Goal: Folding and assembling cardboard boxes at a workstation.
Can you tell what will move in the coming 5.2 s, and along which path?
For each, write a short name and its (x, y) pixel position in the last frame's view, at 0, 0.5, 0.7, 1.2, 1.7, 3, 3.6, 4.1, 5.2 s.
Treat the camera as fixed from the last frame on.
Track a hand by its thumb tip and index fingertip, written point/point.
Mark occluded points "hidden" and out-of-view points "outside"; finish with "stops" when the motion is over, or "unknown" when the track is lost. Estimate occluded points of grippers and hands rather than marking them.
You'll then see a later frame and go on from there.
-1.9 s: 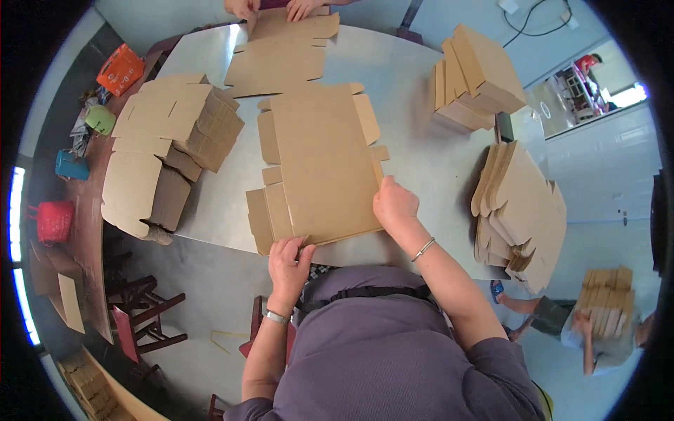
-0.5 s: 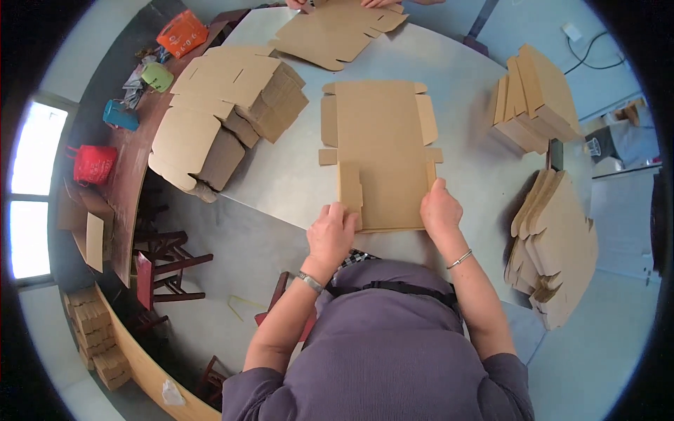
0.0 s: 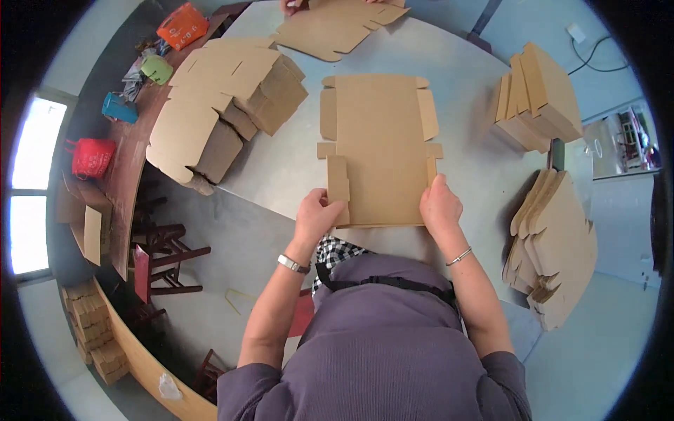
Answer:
left hand: (340, 200)/(333, 196) (332, 209)/(326, 203) (331, 208)/(325, 202) (332, 194)/(325, 194) (321, 179)/(305, 176) (386, 184)/(371, 153) (366, 177)/(360, 152) (333, 201)/(326, 200) (352, 175)/(347, 158)
right hand: (430, 189)/(437, 186) (428, 191)/(434, 186) (425, 196)/(434, 176) (424, 197)/(433, 172) (442, 170)/(446, 173) (404, 176)/(409, 174) (411, 175)/(412, 173) (412, 172)/(411, 170) (412, 166)/(411, 167)

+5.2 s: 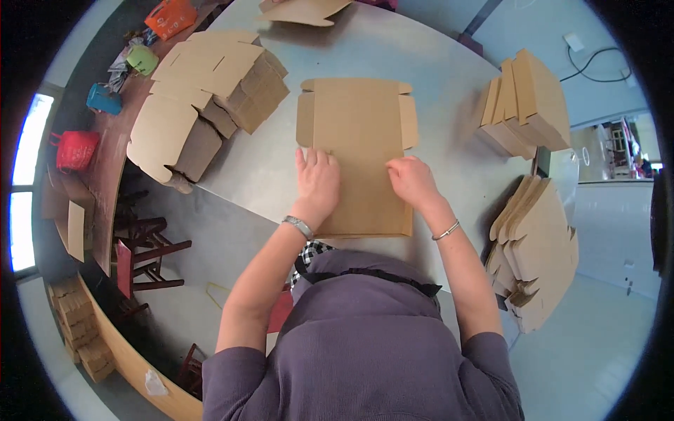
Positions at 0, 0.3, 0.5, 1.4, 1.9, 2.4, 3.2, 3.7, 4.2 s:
brown cardboard mailer box: (357, 158) (358, 156) (358, 158) (360, 151) (363, 188) (365, 189) (361, 187) (353, 202) (352, 203)
left hand: (330, 178)/(326, 160) (374, 188)/(364, 155) (381, 193)/(381, 160) (381, 199)/(385, 167) (372, 198)/(370, 165) (324, 182)/(321, 166) (307, 174)/(310, 163) (305, 176)/(308, 166) (304, 178)/(308, 154)
right hand: (392, 170)/(390, 171) (393, 173)/(391, 173) (390, 186)/(392, 184) (411, 146)/(415, 136) (406, 175)/(412, 159) (410, 174)/(413, 162) (402, 183)/(406, 173) (399, 208)/(407, 176) (394, 205)/(400, 174)

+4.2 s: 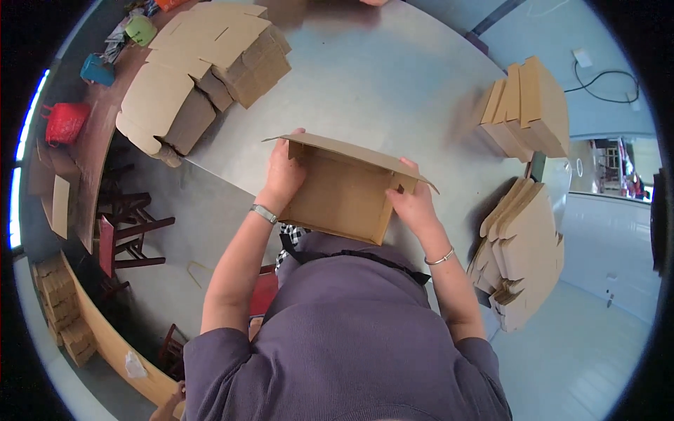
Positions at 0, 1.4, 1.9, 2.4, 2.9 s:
brown cardboard mailer box: (345, 187) (344, 166) (345, 161) (355, 180) (340, 181)
left hand: (298, 158)/(304, 134) (305, 142)/(297, 110) (307, 197)/(293, 168) (287, 171)/(282, 153) (298, 155)/(292, 132)
right hand: (388, 192)/(397, 162) (379, 181)/(401, 142) (389, 174)/(401, 154) (410, 192)/(412, 172) (403, 184)/(399, 196)

